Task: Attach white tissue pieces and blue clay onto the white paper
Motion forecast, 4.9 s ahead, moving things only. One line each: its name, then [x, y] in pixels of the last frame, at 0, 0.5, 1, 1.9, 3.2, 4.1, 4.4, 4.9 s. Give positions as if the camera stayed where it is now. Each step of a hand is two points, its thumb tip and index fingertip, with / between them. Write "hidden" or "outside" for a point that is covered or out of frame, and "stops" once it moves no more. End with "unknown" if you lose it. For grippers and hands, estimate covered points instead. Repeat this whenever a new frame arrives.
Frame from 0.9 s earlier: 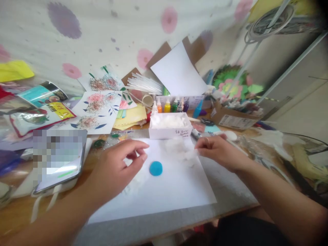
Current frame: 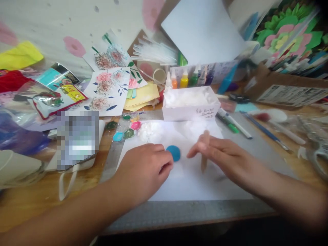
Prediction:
wooden sculpting stick: [204, 152] [203, 176] [199, 180] hidden [196, 150] [212, 161] [206, 168] [199, 174]
small white tissue piece: hidden hidden hidden [211, 144] [183, 162] [178, 161] stops
left hand: [167, 164]/[167, 171] [169, 160]/[167, 164] [170, 159]/[169, 161] [167, 164]/[173, 164] [177, 171]/[173, 176] [172, 161]/[163, 169] stops
right hand: [196, 146]/[190, 160] [192, 176]/[185, 173] [192, 175]/[181, 174] [222, 137]/[220, 140] [195, 162]/[196, 166] [194, 163]/[189, 165] [192, 167]/[184, 167] [189, 169]/[180, 169]

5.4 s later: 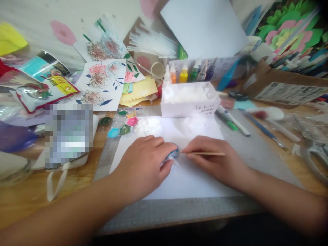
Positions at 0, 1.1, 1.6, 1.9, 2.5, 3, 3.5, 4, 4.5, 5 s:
wooden sculpting stick: [203, 154] [231, 139] [211, 146] [207, 160] [202, 158] [201, 149] [204, 153] [213, 135] [205, 135] hidden
small white tissue piece: hidden hidden [201, 138] [190, 148] [180, 155] [179, 155] [176, 160] hidden hidden hidden
small white tissue piece: hidden hidden hidden hidden hidden hidden hidden [198, 133] [189, 134] [181, 150]
left hand: [169, 159]/[174, 154] [168, 165]/[176, 168] [170, 165]/[170, 170] [170, 165]/[171, 169] [170, 166]/[169, 171] [171, 165]/[171, 171] [169, 161]/[173, 158] [175, 175]/[182, 162] [165, 150]/[171, 152] [175, 145]/[184, 137]
right hand: [189, 154]/[184, 156] [215, 146]/[214, 154] [212, 141]/[207, 143] [199, 150]/[198, 154] [195, 151]/[188, 158] [188, 152]/[185, 156] [191, 155]/[189, 158] [209, 135]/[204, 135] [198, 138]/[199, 143] [186, 152]/[192, 158]

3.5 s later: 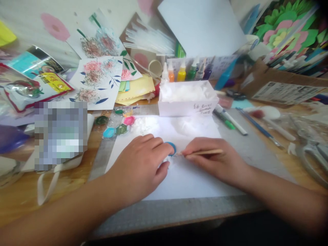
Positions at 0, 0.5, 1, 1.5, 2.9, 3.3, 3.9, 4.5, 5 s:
wooden sculpting stick: [202, 153] [211, 134] [203, 135] hidden [210, 126] [201, 139] [196, 143] [234, 131] hidden
small white tissue piece: hidden [196, 133] [187, 134] [179, 150] [181, 145] [180, 147] [174, 145] hidden hidden
left hand: [166, 161]/[171, 158] [173, 175]/[179, 162] [163, 150]/[169, 152] [172, 145]/[182, 137] [176, 141]/[174, 147] [174, 145]/[172, 152] [170, 143]/[174, 145] [169, 148]/[179, 148] [171, 134]/[171, 137]
right hand: [189, 155]/[187, 158] [207, 134]/[202, 134] [196, 138]/[197, 142] [184, 152]/[190, 158] [202, 124]/[195, 134] [194, 141]/[195, 145] [188, 147]/[188, 150] [237, 113]/[230, 128] [197, 130]/[198, 129]

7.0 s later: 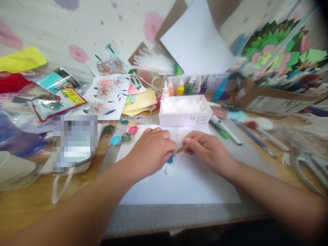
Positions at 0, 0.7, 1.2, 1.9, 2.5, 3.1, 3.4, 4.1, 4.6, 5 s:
wooden sculpting stick: [184, 147] [190, 145] [189, 150] hidden hidden hidden [203, 145] [195, 145] [184, 144] [183, 147]
small white tissue piece: hidden hidden hidden hidden hidden [191, 141] [189, 141] [177, 149] [175, 153] [171, 151]
left hand: [170, 151]/[171, 157] [168, 152]/[172, 155] [166, 152]/[176, 157] [166, 148]/[176, 152] [165, 141]/[170, 143] [166, 143]/[171, 144] [166, 144]/[172, 144] [167, 149]/[169, 155] [169, 150]/[171, 156] [165, 145]/[166, 148]
right hand: [185, 139]/[184, 150] [189, 136]/[188, 147] [186, 144]/[186, 154] [202, 150]/[200, 149] [200, 150]/[197, 149] [200, 147]/[195, 147] [196, 146]/[194, 150] [192, 129]/[184, 142] [185, 134]/[183, 147] [183, 139]/[180, 152]

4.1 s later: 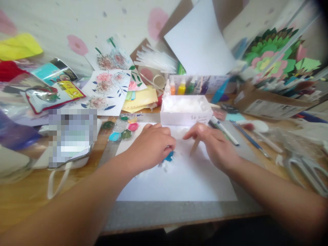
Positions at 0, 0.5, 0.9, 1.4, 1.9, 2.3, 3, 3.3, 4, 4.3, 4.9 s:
wooden sculpting stick: [196, 143] [185, 143] [184, 146] [182, 139] [184, 145] [186, 141] [189, 147] [215, 137] [205, 131] [200, 134] [191, 140]
small white tissue piece: hidden hidden hidden hidden hidden hidden hidden hidden [181, 132] [175, 135] [174, 145]
left hand: [168, 147]/[169, 153] [169, 148]/[171, 154] [165, 143]/[166, 146] [168, 148]/[170, 152] [163, 146]/[166, 149] [169, 146]/[170, 151] [168, 146]/[175, 149] [170, 152]/[175, 157] [174, 138]/[175, 125] [170, 140]/[171, 143] [169, 149]/[171, 153]
right hand: [194, 128]/[185, 140] [186, 132]/[183, 145] [184, 137]/[180, 150] [187, 133]/[183, 143] [186, 137]/[180, 150] [189, 133]/[184, 142] [190, 138]/[187, 151] [214, 122]/[210, 134] [192, 129]/[192, 134] [186, 134]/[181, 140] [181, 137]/[185, 147]

